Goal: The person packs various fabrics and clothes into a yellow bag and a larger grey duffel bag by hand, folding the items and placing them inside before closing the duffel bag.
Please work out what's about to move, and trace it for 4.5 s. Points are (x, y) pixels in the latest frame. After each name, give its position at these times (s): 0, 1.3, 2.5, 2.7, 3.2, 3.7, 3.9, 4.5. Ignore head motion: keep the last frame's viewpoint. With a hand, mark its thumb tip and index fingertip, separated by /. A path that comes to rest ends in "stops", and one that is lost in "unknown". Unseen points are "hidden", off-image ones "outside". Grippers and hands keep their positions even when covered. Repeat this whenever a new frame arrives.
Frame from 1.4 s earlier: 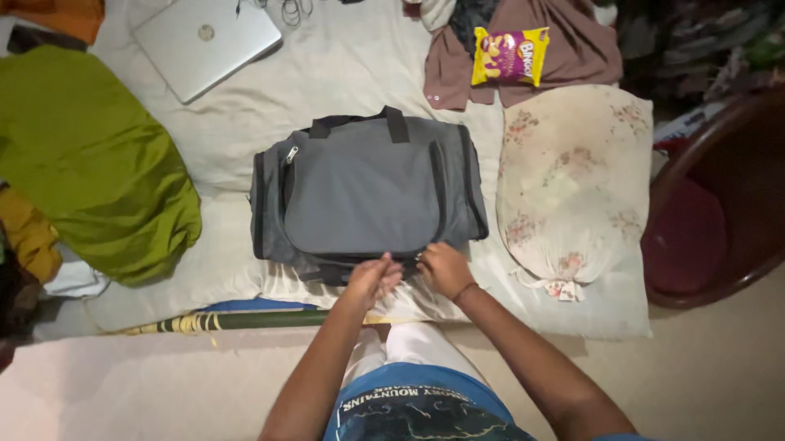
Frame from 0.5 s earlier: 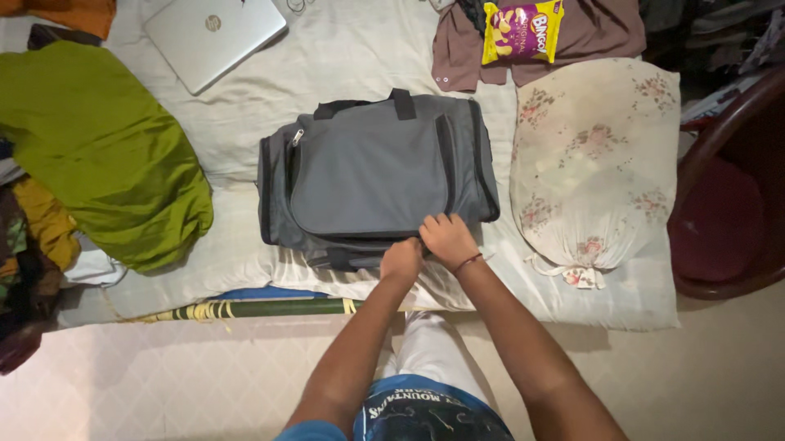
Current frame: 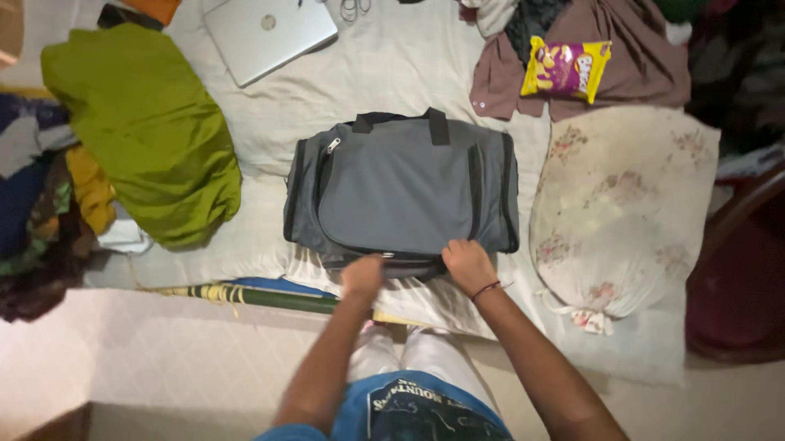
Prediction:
grey duffel bag: (400, 192) (403, 185) (397, 178) (403, 178) (404, 179) (452, 317) (533, 414) outside
left hand: (381, 275)/(381, 266) (320, 133)/(319, 138) (387, 115)/(379, 110) (395, 129)/(399, 122) (349, 243)/(372, 218) (403, 349)/(414, 268) (468, 436)/(491, 352) (589, 395)/(623, 371)
right hand: (450, 259)/(450, 259) (435, 246)/(432, 246) (372, 240)/(364, 222) (373, 230)/(365, 213) (418, 197)/(410, 197) (488, 343)/(463, 344) outside/(555, 432) outside

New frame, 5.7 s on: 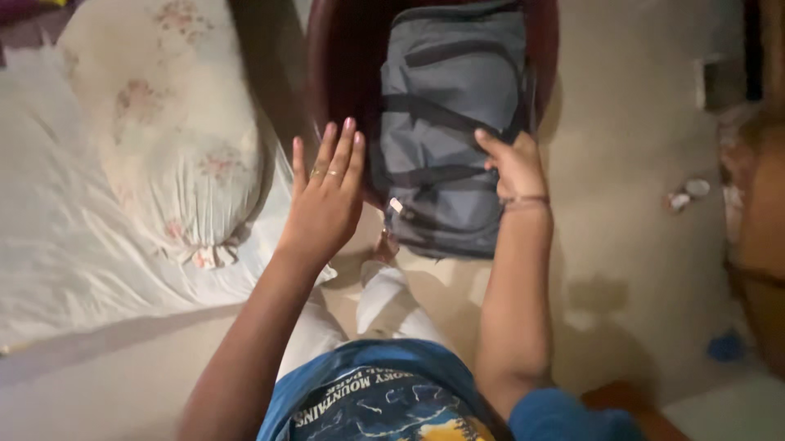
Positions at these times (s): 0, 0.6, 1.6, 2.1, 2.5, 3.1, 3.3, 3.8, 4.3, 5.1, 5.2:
grey duffel bag: (451, 132) (457, 117) (473, 103) stops
left hand: (350, 187)/(353, 136) (373, 193)/(375, 144) (206, 62)/outside outside (147, 1)/outside (144, 72)/(72, 1) (154, 139)/(55, 82) outside outside outside outside
right hand: (476, 137)/(489, 138) (476, 127)/(485, 99) (249, 2)/outside outside outside outside unknown

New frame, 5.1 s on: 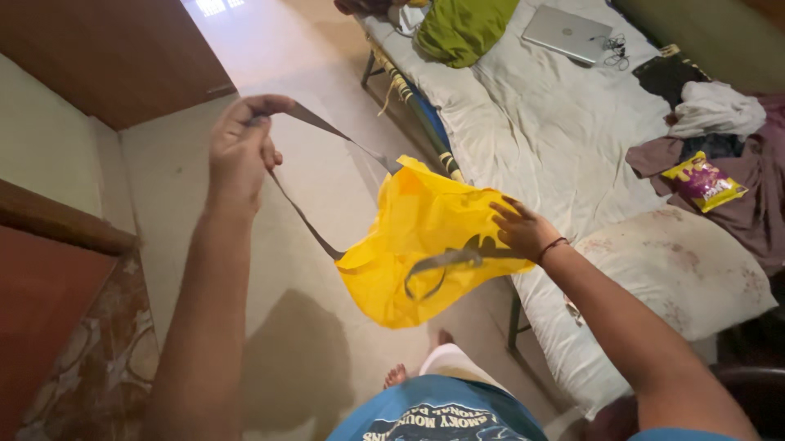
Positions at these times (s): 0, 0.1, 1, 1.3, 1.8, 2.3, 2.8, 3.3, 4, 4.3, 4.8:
yellow tote bag: (423, 243) (429, 229) (539, 130) (544, 125) (570, 130) (578, 160) (609, 161) stops
left hand: (265, 120)/(282, 105) (287, 114)/(302, 99) outside outside (521, 1)/outside (544, 37)/(587, 21) (522, 71)/(529, 62) (420, 78)/(418, 77) outside outside outside
right hand: (505, 238)/(507, 234) (513, 225)/(516, 223) (597, 132)/(606, 106) (634, 116)/(631, 110) (618, 164)/(655, 146) (616, 182)/(629, 178) (580, 155)/(591, 138) (566, 151)/(570, 148) (496, 66)/(497, 65) (468, 0)/outside outside

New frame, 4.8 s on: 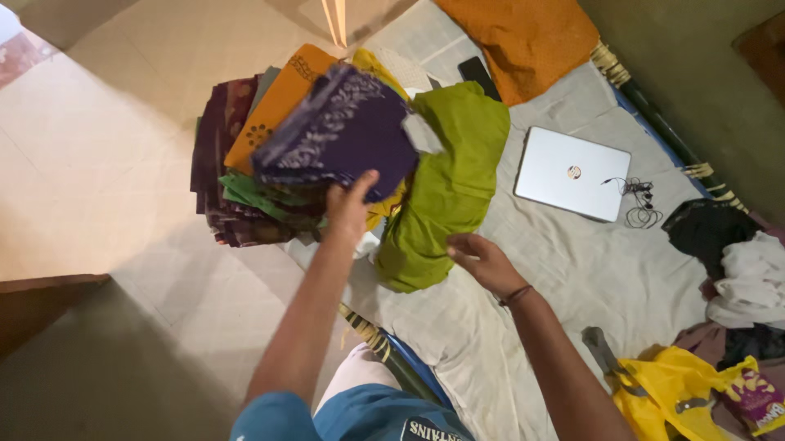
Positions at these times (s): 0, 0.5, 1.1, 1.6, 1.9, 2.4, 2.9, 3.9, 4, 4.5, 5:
purple floral fabric: (341, 132) (442, 196) (514, 291) (608, 363) outside outside (558, 301) stops
orange and green patterned fabric: (270, 129) (270, 129) (270, 129) (270, 129) (270, 129) (270, 129) (270, 129) (270, 129) (317, 153) (314, 150) (344, 146)
left hand: (372, 174)/(365, 165) (474, 300)/(457, 264) (478, 285)/(476, 258) outside/(704, 420) outside outside (522, 353)/(527, 342) (257, 174)/(221, 150) (237, 172)/(200, 153) (229, 178)/(190, 173) (273, 178)/(264, 183)
right hand: (451, 250)/(449, 239) (467, 219)/(461, 191) (606, 361)/(607, 325) (689, 430)/(670, 407) outside outside (644, 365)/(650, 348) (515, 316)/(511, 305) (512, 316)/(509, 308) (492, 314)/(489, 302) (492, 312)/(489, 303)

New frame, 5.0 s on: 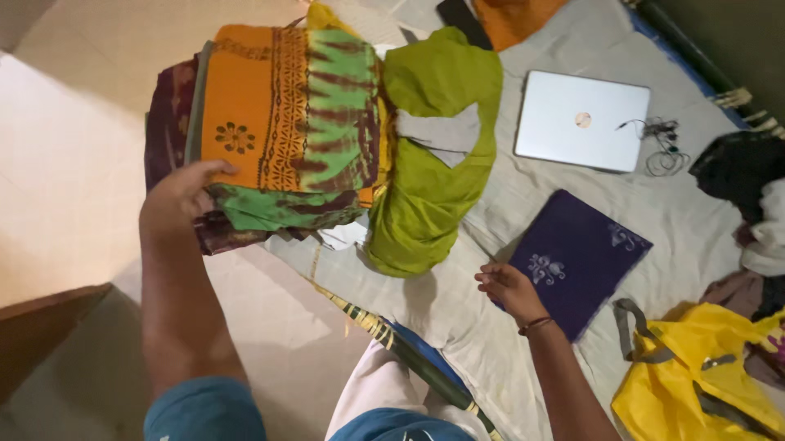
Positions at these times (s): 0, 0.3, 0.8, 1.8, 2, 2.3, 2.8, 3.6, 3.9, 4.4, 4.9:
yellow tote bag: (693, 374) (693, 374) (693, 374) (693, 374) (693, 374) (693, 374) (719, 408) (731, 425) (560, 326) (567, 288) (600, 299)
orange and green patterned fabric: (292, 123) (321, 105) (590, 287) outside outside outside outside outside (771, 427) (671, 411) outside
left hand: (229, 167)/(225, 172) (295, 146)/(288, 116) (512, 323)/(523, 274) outside outside (646, 376)/(619, 350) (680, 328)/(674, 312) (641, 414)/(686, 360) (441, 390)/(432, 347) (472, 308)/(475, 299) (545, 315)/(547, 300)
right hand: (485, 281)/(483, 271) (495, 279)/(491, 270) (654, 350)/(613, 318) outside outside outside outside outside outside outside outside

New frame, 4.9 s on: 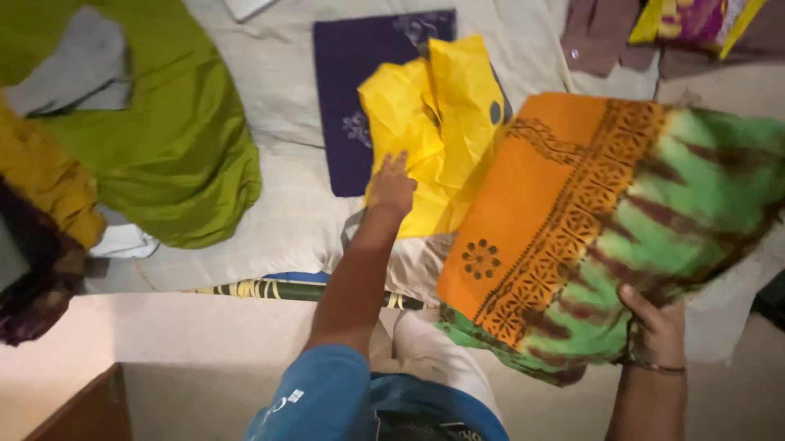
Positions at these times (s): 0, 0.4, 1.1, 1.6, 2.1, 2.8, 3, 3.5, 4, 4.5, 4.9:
yellow tote bag: (435, 135) (419, 140) (387, 170) (378, 227) (359, 254) (353, 263) (349, 261) (313, 202) (328, 219) (334, 225) (392, 200)
orange and green patterned fabric: (601, 227) (627, 226) outside outside (428, 342) (383, 280) (378, 294) (245, 242) (294, 227) (309, 252) (309, 252)
left hand: (414, 186)/(410, 167) (403, 174)/(405, 163) (351, 186)/(358, 155) (359, 219)/(350, 159) (330, 263)/(343, 216) (338, 338)/(356, 297) (341, 340)/(350, 302) (264, 281)/(251, 234) (260, 326)/(225, 277) (225, 308)/(178, 262) (272, 256)/(257, 207)
right hand: (624, 289)/(644, 251) (594, 279)/(602, 239) (507, 291)/(507, 248) (415, 289)/(414, 238) (441, 215)/(445, 201) (410, 160)/(418, 157) (396, 151)/(401, 141) (312, 267)/(287, 239) (333, 241)/(324, 222) (483, 167)/(482, 143) (528, 167)/(524, 137)

